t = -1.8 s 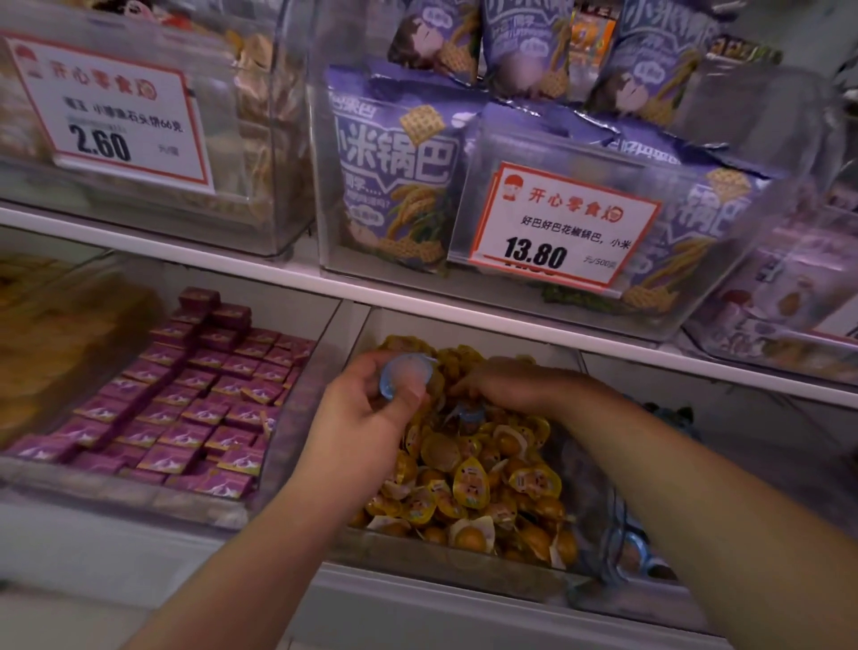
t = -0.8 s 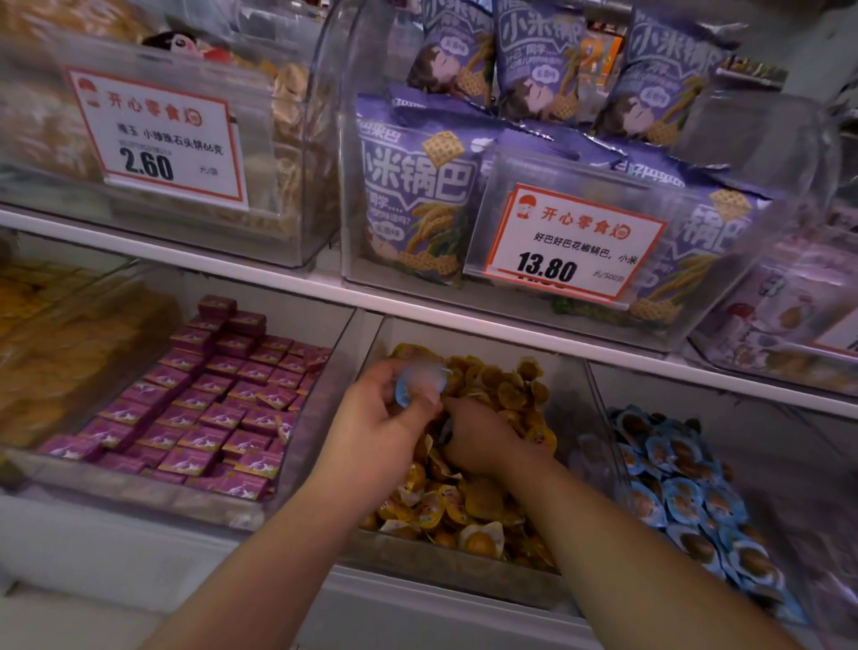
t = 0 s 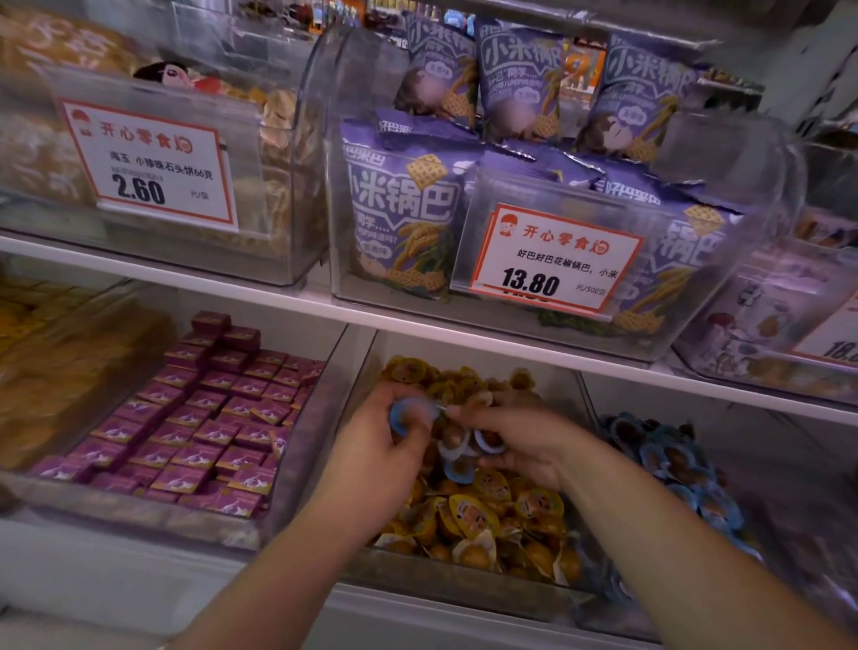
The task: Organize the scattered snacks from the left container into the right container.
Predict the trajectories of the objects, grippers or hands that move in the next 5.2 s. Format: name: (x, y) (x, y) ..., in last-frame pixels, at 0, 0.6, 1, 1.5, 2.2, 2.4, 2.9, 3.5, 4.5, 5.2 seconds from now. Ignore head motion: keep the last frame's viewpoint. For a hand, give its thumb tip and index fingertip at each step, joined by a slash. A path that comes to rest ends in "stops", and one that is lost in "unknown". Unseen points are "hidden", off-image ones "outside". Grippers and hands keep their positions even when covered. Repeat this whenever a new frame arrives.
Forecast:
blue-wrapped egg snack: (412, 415) (505, 428) (624, 429) hidden hidden hidden hidden hidden hidden hidden
handful of blue-wrapped egg snacks: (466, 440) (532, 471) (658, 474) hidden hidden hidden hidden hidden hidden hidden
blue-wrapped egg snack: hidden hidden hidden (464, 466) (427, 458) (423, 444) (418, 446) (413, 419) (413, 427) (594, 466)
handful of blue-wrapped egg snacks: hidden hidden hidden hidden hidden (457, 435) (466, 429) (450, 437) (446, 426) (650, 462)
left hand: (426, 410)/(426, 397) (522, 428)/(515, 412) (521, 430)/(521, 401) (448, 476)/(463, 449) (426, 457)/(448, 437) (418, 445)/(438, 417) (412, 433)/(428, 405) (416, 413)/(426, 385) (418, 423)/(434, 395) (578, 471)/(572, 420)
right hand: (446, 415)/(450, 416) (529, 397)/(479, 419) (632, 408)/(615, 430) (665, 408)/(639, 427) (438, 466)/(443, 441) (439, 441)/(443, 443) (447, 405)/(438, 419) (393, 497)/(410, 481) (440, 442)/(434, 418) (598, 433)/(589, 431)

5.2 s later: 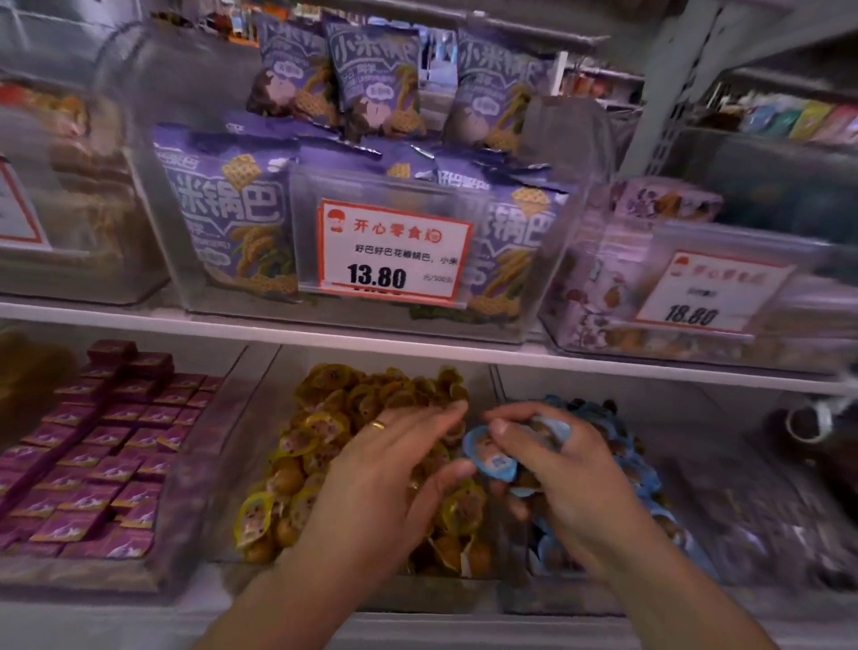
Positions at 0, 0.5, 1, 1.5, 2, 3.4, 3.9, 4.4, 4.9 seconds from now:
blue-wrapped egg snack: hidden hidden hidden hidden hidden (396, 488) (325, 463) (361, 459) (379, 398)
blue-wrapped egg snack: hidden hidden hidden hidden hidden (463, 487) (363, 503) (416, 505) (443, 460)
left hand: (467, 460)/(465, 410) (461, 479)/(464, 466) (392, 447)/(388, 427) (421, 467)/(441, 415) (466, 439)/(455, 441) (402, 475)/(420, 428) (351, 466)/(361, 428) (359, 461)/(381, 424) (397, 386)/(413, 390)
right hand: (489, 420)/(484, 419) (595, 388)/(586, 385) (490, 443)/(481, 390) (500, 444)/(477, 393) (502, 443)/(475, 395) (491, 431)/(474, 390) (345, 533)/(350, 464) (393, 459)/(375, 452) (441, 407)/(414, 418)

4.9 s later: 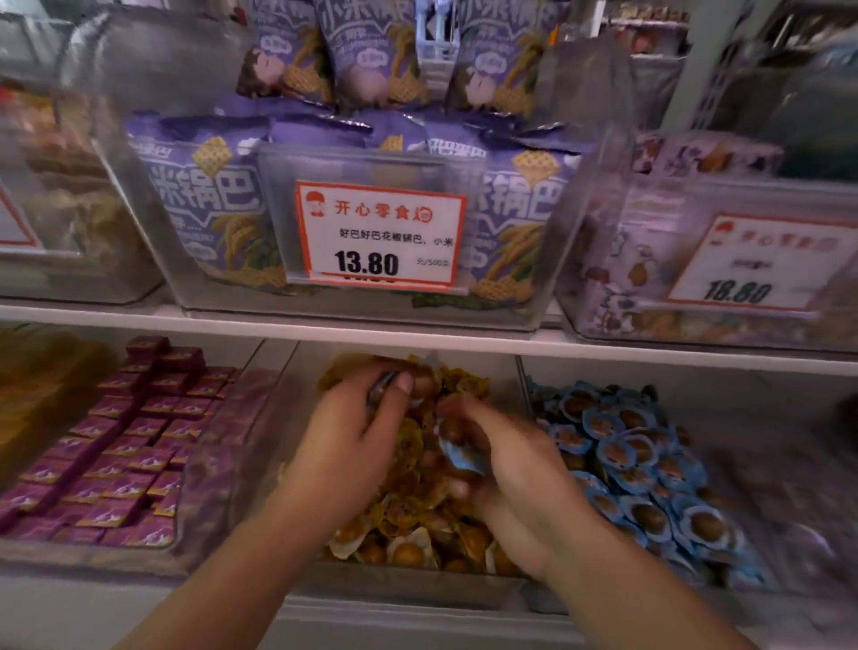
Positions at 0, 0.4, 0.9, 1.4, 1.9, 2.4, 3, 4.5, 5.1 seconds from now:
blue-wrapped egg snack: (389, 390) (523, 431) hidden hidden hidden hidden hidden hidden hidden
blue-wrapped egg snack: (460, 453) (547, 432) hidden hidden hidden hidden hidden hidden hidden
handful of blue-wrapped egg snacks: hidden hidden hidden hidden hidden (490, 422) (485, 425) (396, 447) (631, 439)
left hand: (407, 377)/(424, 381) (557, 469)/(532, 359) (470, 445)/(487, 425) (449, 452)/(429, 438) (498, 433)/(489, 418) (470, 396)/(446, 398) (483, 434)/(472, 388) (434, 448)/(426, 416) (454, 486)/(445, 395)
right hand: (455, 398)/(427, 409) (503, 417)/(488, 402) (584, 347)/(580, 350) (535, 422)/(524, 395) (532, 421)/(521, 400) (531, 421)/(522, 399) (531, 419)/(521, 394) (426, 397)/(382, 401) (613, 392)/(592, 410)

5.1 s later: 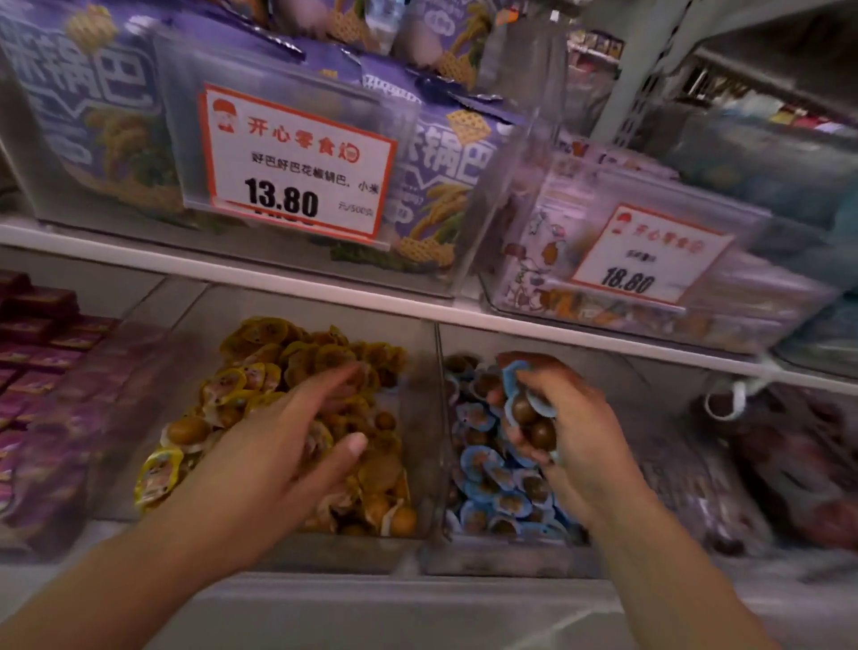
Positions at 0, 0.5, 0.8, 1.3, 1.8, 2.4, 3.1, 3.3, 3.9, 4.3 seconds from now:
blue-wrapped egg snack: hidden hidden hidden hidden (300, 409) (226, 412) (179, 384) (182, 382) (190, 391) (207, 394)
left hand: (357, 448)/(359, 360) (316, 418)/(339, 393) (188, 437)/(216, 422) (195, 455)/(208, 457) (239, 538)/(255, 486) (241, 441)/(261, 376) (184, 386)/(200, 357) (186, 385)/(205, 353) (197, 395)/(209, 362) (213, 398)/(225, 368)
right hand: (519, 370)/(499, 385) (593, 392)/(573, 387) (360, 382)/(333, 377) (330, 409)/(318, 411) (299, 424)/(302, 400) (234, 397)/(228, 432) (267, 428)/(287, 447) (270, 418)/(282, 478) (286, 439)/(289, 470) (257, 510)/(274, 514)

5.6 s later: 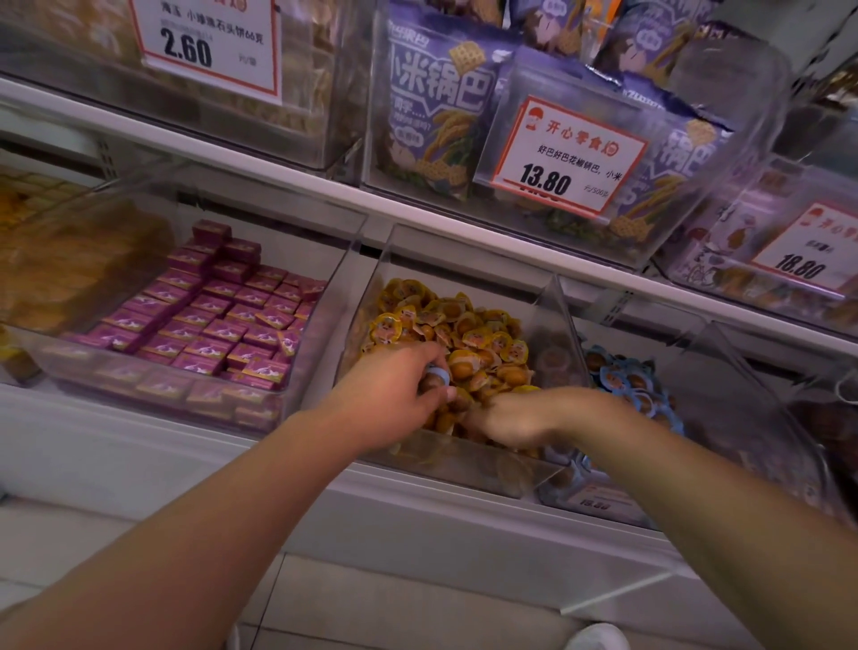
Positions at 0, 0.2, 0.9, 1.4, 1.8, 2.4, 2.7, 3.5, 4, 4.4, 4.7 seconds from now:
blue-wrapped egg snack: (436, 377) (436, 371) (430, 362) (438, 347) (401, 327) (393, 326) (390, 320) (361, 293) (391, 311) hidden hidden
blue-wrapped egg snack: hidden hidden hidden (465, 321) (441, 329) (437, 334) (434, 326) (409, 296) (425, 320) (501, 333) (581, 378)
blue-wrapped egg snack: hidden hidden hidden hidden hidden (486, 404) (468, 393) (417, 359) (470, 340) (515, 386) hidden
left hand: (455, 387)/(445, 379) (456, 380)/(446, 370) (454, 368)/(444, 360) (451, 314)/(457, 325) (449, 324)/(435, 317) (442, 319)/(430, 319) (437, 314)/(424, 312) (407, 282)/(402, 280) (441, 321)/(425, 303) (521, 348)/(517, 310) (620, 400)/(589, 282)
right hand: (460, 415)/(460, 429) (475, 429)/(480, 440) (446, 432)/(433, 424) (463, 325)/(463, 313) (495, 343)/(479, 351) (466, 361)/(456, 376) (465, 350)/(442, 361) (401, 362)/(407, 343) (451, 343)/(457, 335) (531, 304)/(470, 309) (575, 335)/(554, 325)

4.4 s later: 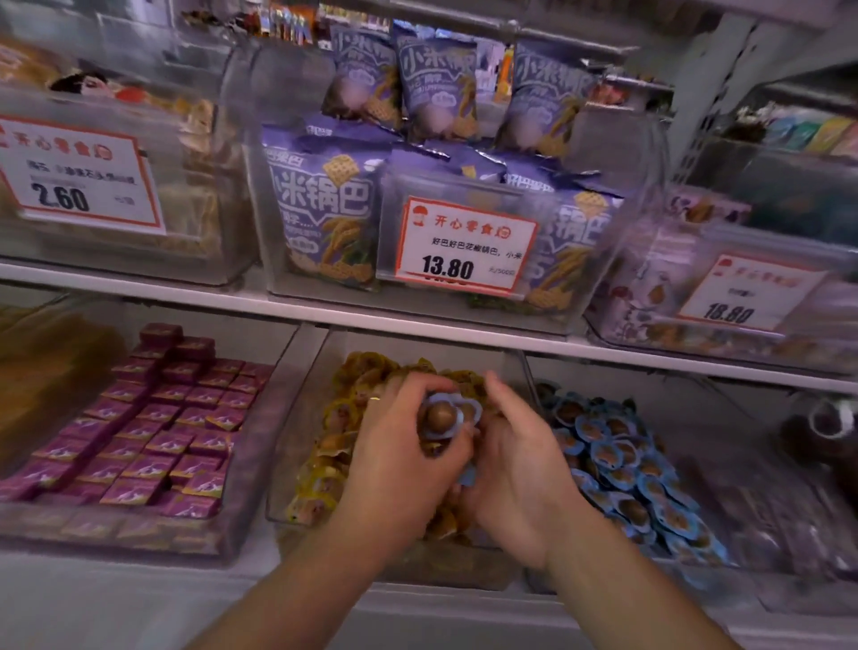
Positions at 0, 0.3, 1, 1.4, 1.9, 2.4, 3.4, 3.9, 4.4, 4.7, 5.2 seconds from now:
blue-wrapped egg snack: (446, 415) (535, 456) hidden hidden hidden hidden hidden hidden hidden hidden hidden
left hand: (470, 428)/(459, 389) (579, 476)/(527, 350) (503, 442)/(504, 401) (434, 495)/(434, 486) (494, 429)/(487, 402) (443, 404)/(422, 394) (446, 370)/(439, 384) (449, 383)/(446, 397) (487, 471)/(489, 447) (460, 448)/(471, 437) (479, 468)/(473, 429)
right hand: (472, 381)/(412, 394) (520, 409)/(502, 397) (540, 395)/(533, 373) (529, 428)/(525, 365) (522, 412)/(531, 370) (533, 417)/(532, 366) (533, 414)/(531, 364) (530, 414)/(528, 367) stops

